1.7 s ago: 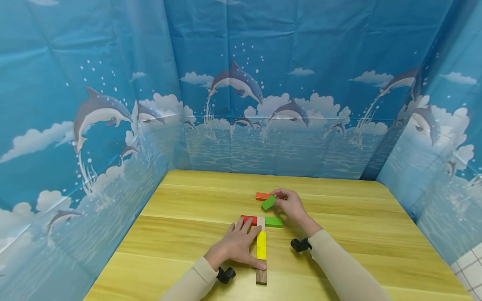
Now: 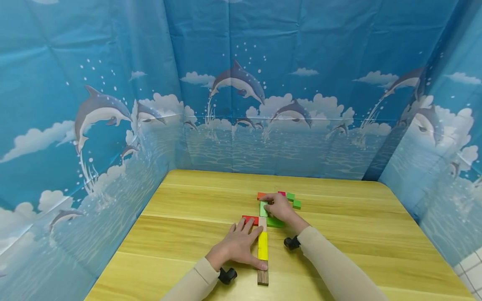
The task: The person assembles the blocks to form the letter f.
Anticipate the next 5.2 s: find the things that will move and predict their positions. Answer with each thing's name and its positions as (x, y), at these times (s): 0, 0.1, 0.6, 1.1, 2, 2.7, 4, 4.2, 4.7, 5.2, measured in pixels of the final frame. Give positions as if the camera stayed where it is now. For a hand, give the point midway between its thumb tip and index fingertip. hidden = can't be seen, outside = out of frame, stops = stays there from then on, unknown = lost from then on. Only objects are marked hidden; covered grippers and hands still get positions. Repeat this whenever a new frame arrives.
right hand: (269, 203) (269, 204) (267, 207) (267, 207) (268, 202) (274, 193) (274, 195) (273, 195) (277, 192) (279, 189)

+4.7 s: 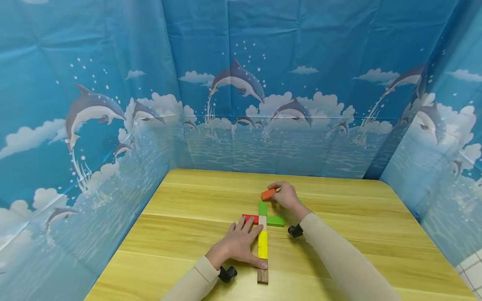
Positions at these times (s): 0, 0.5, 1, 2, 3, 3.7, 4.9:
right hand: (278, 192) (279, 188) (277, 189) (273, 195) (282, 190) (292, 190) (291, 190)

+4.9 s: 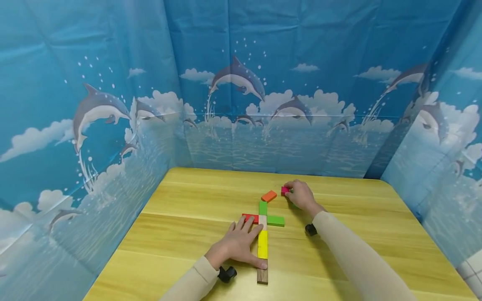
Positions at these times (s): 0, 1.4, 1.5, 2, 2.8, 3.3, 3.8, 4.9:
right hand: (291, 190) (288, 193) (288, 193) (289, 190) (298, 190) (305, 192) stops

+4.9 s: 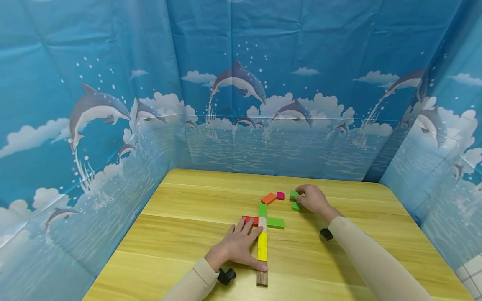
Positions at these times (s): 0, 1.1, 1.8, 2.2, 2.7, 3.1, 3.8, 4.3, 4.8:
right hand: (303, 193) (297, 194) (298, 197) (298, 198) (298, 197) (297, 197) (301, 195) (304, 201) (303, 205)

